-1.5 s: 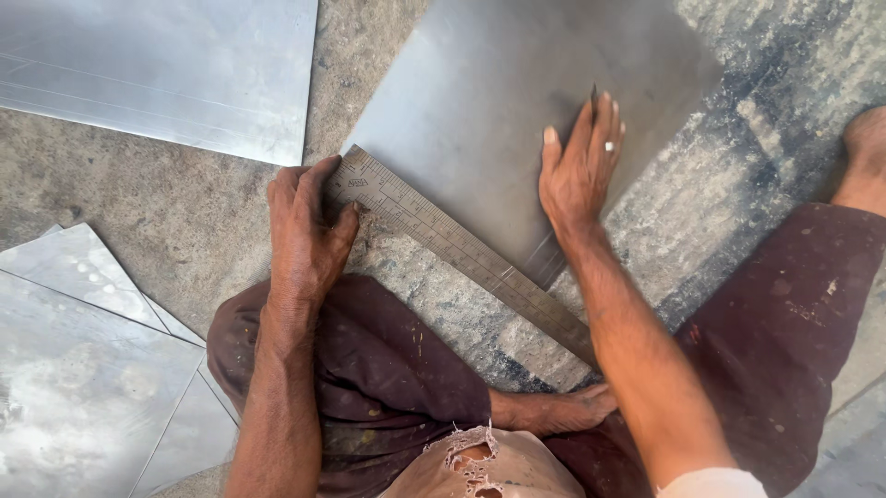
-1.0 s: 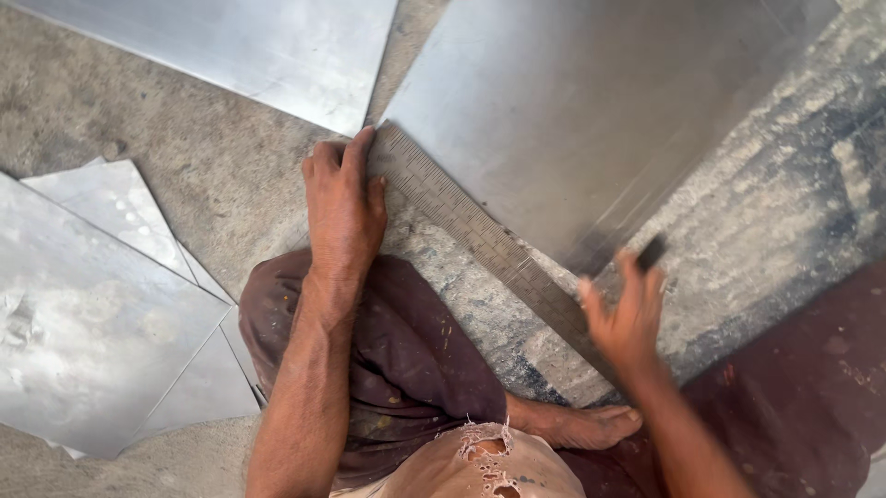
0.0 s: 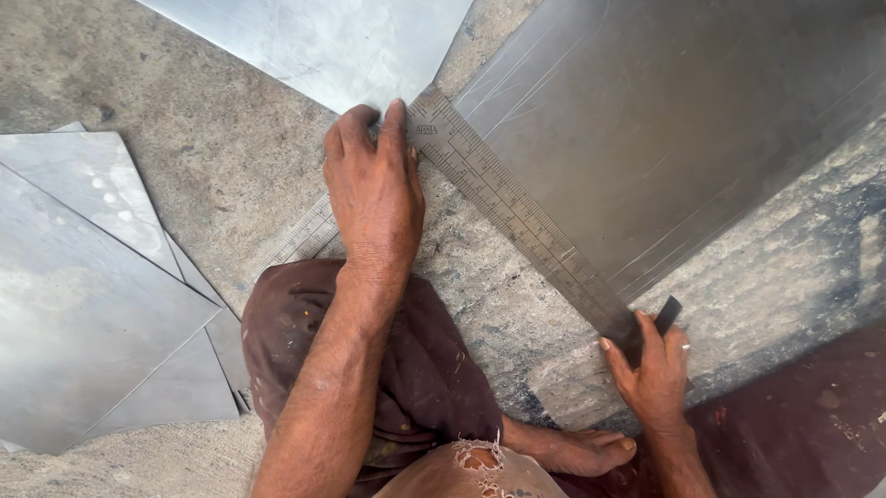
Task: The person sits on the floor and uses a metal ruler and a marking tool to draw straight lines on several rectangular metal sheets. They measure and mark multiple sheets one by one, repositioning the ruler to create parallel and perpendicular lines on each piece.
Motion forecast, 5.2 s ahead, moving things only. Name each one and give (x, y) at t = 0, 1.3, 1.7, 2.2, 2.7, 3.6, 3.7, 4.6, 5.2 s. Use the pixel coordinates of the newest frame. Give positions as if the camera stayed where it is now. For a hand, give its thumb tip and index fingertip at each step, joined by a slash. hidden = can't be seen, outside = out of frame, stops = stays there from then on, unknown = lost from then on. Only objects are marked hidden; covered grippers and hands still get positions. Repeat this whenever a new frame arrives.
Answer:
steel L-shaped square ruler: (509, 212) (493, 213) (515, 222) (518, 211) (515, 204) (516, 209) (513, 215) (505, 223) (566, 273)
small black marking blade: (666, 317) (664, 320) (672, 314) (674, 309) (677, 309) (675, 312) (674, 312) (660, 320) (719, 276)
left hand: (409, 149)/(394, 103) (382, 183)/(390, 134) (384, 189)/(396, 143) (413, 162)/(407, 108) (416, 161)/(407, 103) (411, 160)/(404, 108) (407, 166)/(401, 115) (380, 188)/(376, 138) (568, 269)/(503, 200)
right hand: (603, 345)/(641, 314) (602, 350)/(638, 316) (608, 344)/(647, 312) (616, 338)/(650, 308) (615, 336)/(653, 308) (616, 340)/(650, 311) (617, 343)/(651, 313) (609, 352)/(643, 322) (718, 288)/(707, 271)

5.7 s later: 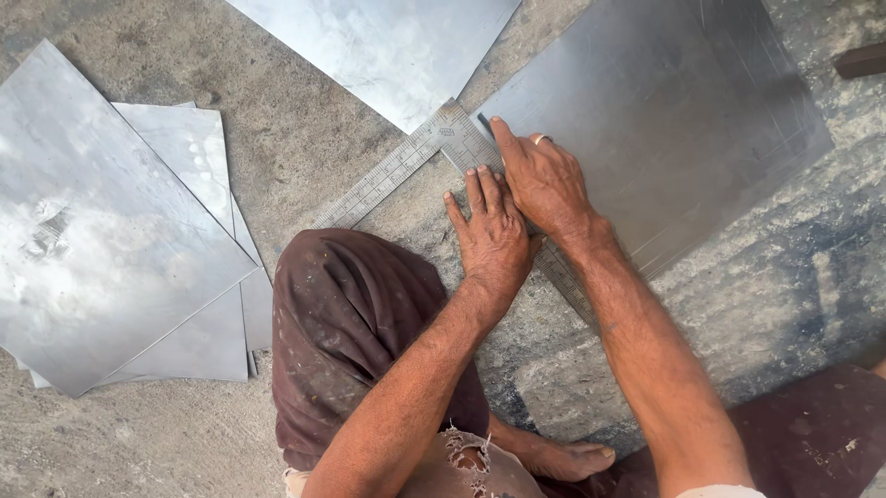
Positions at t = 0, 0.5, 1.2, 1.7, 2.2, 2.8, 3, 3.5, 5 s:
steel L-shaped square ruler: (533, 238) (533, 243) (537, 255) (506, 212) (492, 220) (481, 219) (479, 224) (479, 223) (488, 243)
small black marking blade: (487, 126) (565, 216) (666, 332) (639, 319) (632, 321) (627, 328) (626, 332) (628, 333) (608, 327)
left hand: (541, 241)/(500, 175) (542, 240)/(498, 178) (523, 246)/(488, 187) (423, 160)/(439, 103) (420, 161)/(425, 98) (400, 159)/(412, 103) (402, 160)/(408, 107) (397, 165)/(409, 107) (382, 165)/(395, 115)
right hand: (501, 157)/(494, 113) (490, 168)/(481, 114) (671, 356)/(680, 333) (584, 345)/(618, 324) (578, 351)/(612, 326) (570, 360)/(604, 334) (570, 364)/(604, 342) (571, 363)/(607, 347) (559, 365)/(593, 335)

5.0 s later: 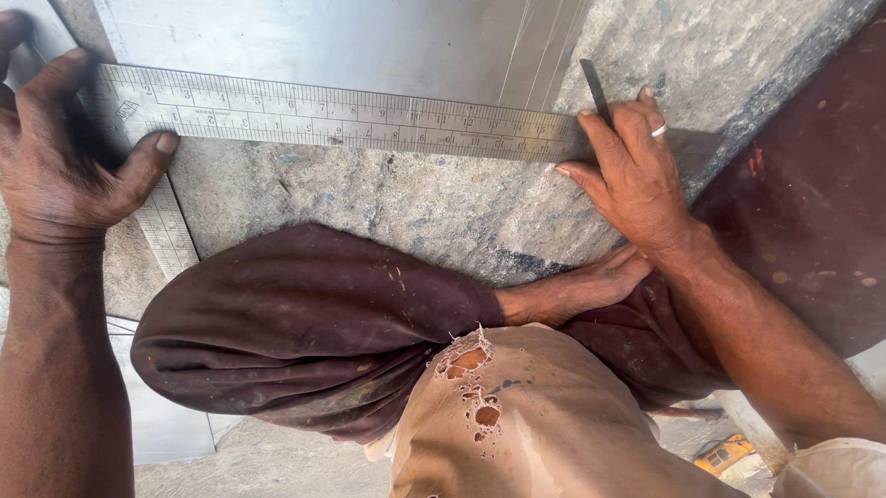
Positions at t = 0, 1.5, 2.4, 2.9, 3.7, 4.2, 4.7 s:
steel L-shaped square ruler: (363, 120) (373, 120) (381, 119) (387, 117) (371, 118) (376, 125) (367, 117)
left hand: (164, 136)/(78, 68) (155, 144)/(86, 71) (181, 133)/(98, 56) (183, 133)/(105, 53) (172, 137)/(102, 55) (177, 140)/(91, 59) (176, 138)/(93, 59)

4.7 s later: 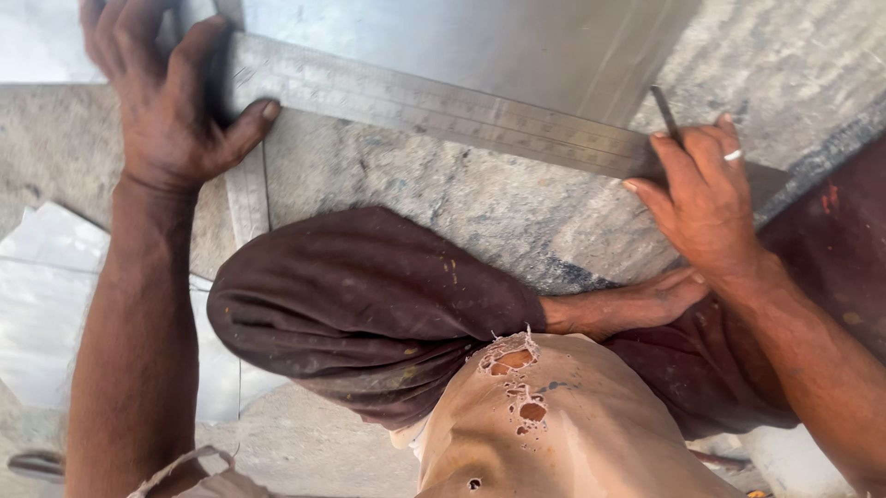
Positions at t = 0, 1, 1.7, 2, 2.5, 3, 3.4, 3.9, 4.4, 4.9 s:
steel L-shaped square ruler: (450, 112) (441, 100) (445, 104) (453, 119) (513, 143) (499, 130) (507, 137) (494, 126) (473, 130) (450, 140)
small black marking blade: (666, 113) (673, 108) (671, 110) (681, 119) (880, 113) (382, 54) (501, 93) (617, 132) (708, 162) (665, 152)
left hand: (274, 111)/(219, 30) (284, 98)/(238, 20) (288, 102)/(239, 19) (307, 113)/(227, 13) (522, 145)/(403, 109) (535, 140)/(422, 88) (537, 135)/(426, 75) (532, 136)/(422, 87) (489, 147)/(398, 102) (283, 139)/(218, 69)
right hand: (627, 194)/(653, 142) (633, 182)/(658, 132) (632, 189)/(658, 137) (642, 202)/(669, 147) (865, 146)/(860, 131) (426, 76)/(359, 26) (355, 92)/(249, 52) (508, 105)/(432, 85) (724, 195)/(731, 152) (612, 213)/(649, 167)

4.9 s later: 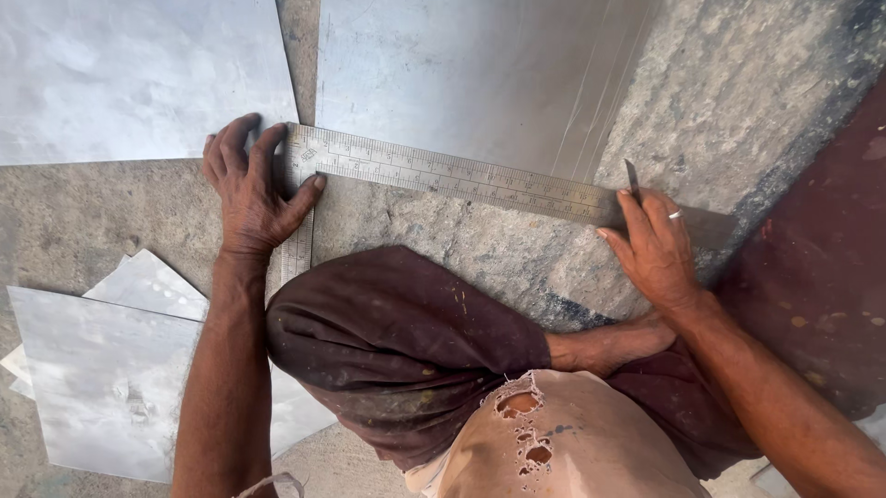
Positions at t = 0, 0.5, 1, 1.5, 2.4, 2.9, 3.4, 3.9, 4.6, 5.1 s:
steel L-shaped square ruler: (454, 177) (441, 176) (438, 175) (434, 173) (440, 177) (442, 178) (437, 177) (443, 174) (432, 168) (440, 174)
right hand: (599, 236)/(622, 193) (595, 233)/(612, 192) (601, 232)/(620, 198) (596, 229)/(614, 196) (593, 232)/(599, 196) (593, 232)/(600, 196) (594, 232)/(599, 197) (601, 231)/(608, 199) (592, 224)/(598, 190) (597, 228)/(605, 194)

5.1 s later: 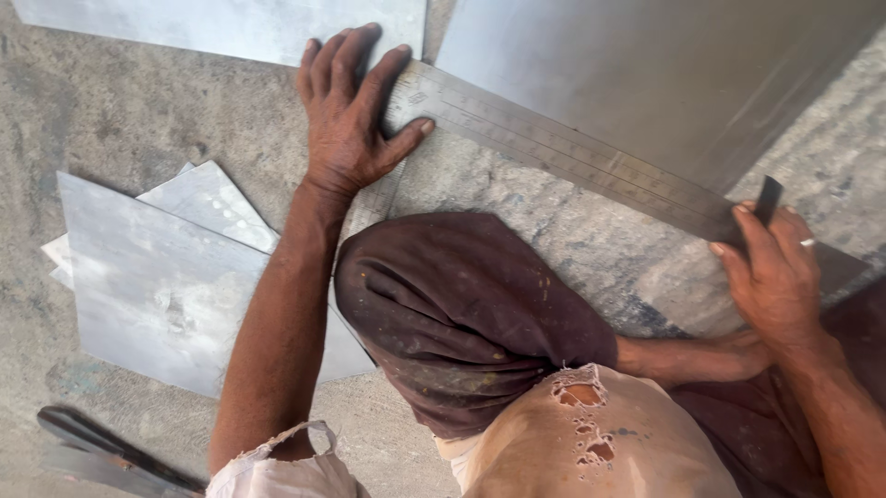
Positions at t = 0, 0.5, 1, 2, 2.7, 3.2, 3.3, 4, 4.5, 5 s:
steel L-shaped square ruler: (561, 152) (575, 173) (580, 168) (616, 175) (596, 170) (605, 196) (617, 213) (602, 243) (635, 284) (631, 283)
small black marking blade: (767, 201) (764, 213) (857, 209) hidden hidden (855, 264) (844, 269) (805, 291) (802, 317) (829, 321)
left hand: (435, 124)/(404, 56) (444, 146)/(410, 71) (603, 195)/(512, 138) (641, 181)/(548, 120) (626, 187)/(529, 135) (631, 213)/(532, 158) (626, 221)/(532, 167) (588, 279)/(561, 233) (647, 308)/(634, 253) (613, 207)/(604, 184)
right hand: (713, 248)/(739, 213) (721, 265)/(748, 228) (834, 250)/(847, 225) (521, 118)/(474, 72) (814, 244)/(771, 214) (837, 290)/(843, 264) (791, 299)/(818, 273) (747, 334)/(782, 298) (762, 366)/(784, 331) (825, 339)/(883, 298)

